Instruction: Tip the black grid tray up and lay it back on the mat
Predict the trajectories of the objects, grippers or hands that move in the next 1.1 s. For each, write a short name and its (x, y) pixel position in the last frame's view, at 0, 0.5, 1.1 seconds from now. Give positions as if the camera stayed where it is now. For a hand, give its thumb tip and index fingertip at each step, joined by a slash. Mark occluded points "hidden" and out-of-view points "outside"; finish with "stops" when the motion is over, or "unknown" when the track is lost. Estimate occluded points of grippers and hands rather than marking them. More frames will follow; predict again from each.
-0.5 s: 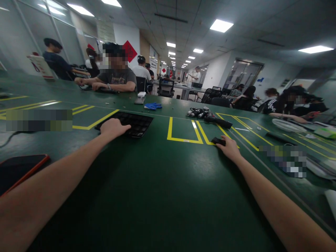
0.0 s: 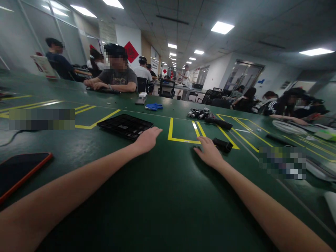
left hand: (152, 135)/(160, 131) (180, 171)/(185, 168) (156, 134)/(154, 135)
right hand: (197, 147)/(198, 139) (217, 142)/(219, 136) (217, 144)/(220, 141)

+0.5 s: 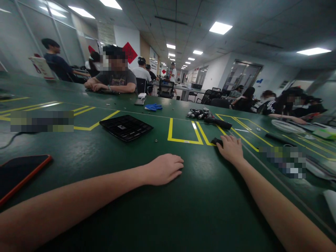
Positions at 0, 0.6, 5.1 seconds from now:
black grid tray: (126, 128) (126, 128) (185, 144)
left hand: (180, 171)/(185, 168) (156, 135)/(154, 136) (174, 146)/(169, 141)
right hand: (217, 142)/(219, 137) (217, 144)/(220, 141) (190, 153)/(188, 143)

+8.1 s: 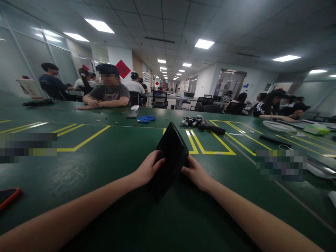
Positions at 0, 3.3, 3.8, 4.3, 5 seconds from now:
black grid tray: (170, 160) (179, 168) (154, 139) (143, 136) (130, 133)
small black stand bracket: hidden hidden (199, 150) (214, 147) (208, 140)
left hand: (165, 159)/(165, 154) (167, 171)/(164, 161) (148, 144)/(142, 142) unknown

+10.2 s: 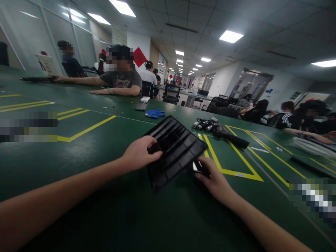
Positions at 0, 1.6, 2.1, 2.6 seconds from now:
black grid tray: (172, 151) (132, 134) stops
small black stand bracket: (201, 167) (216, 163) stops

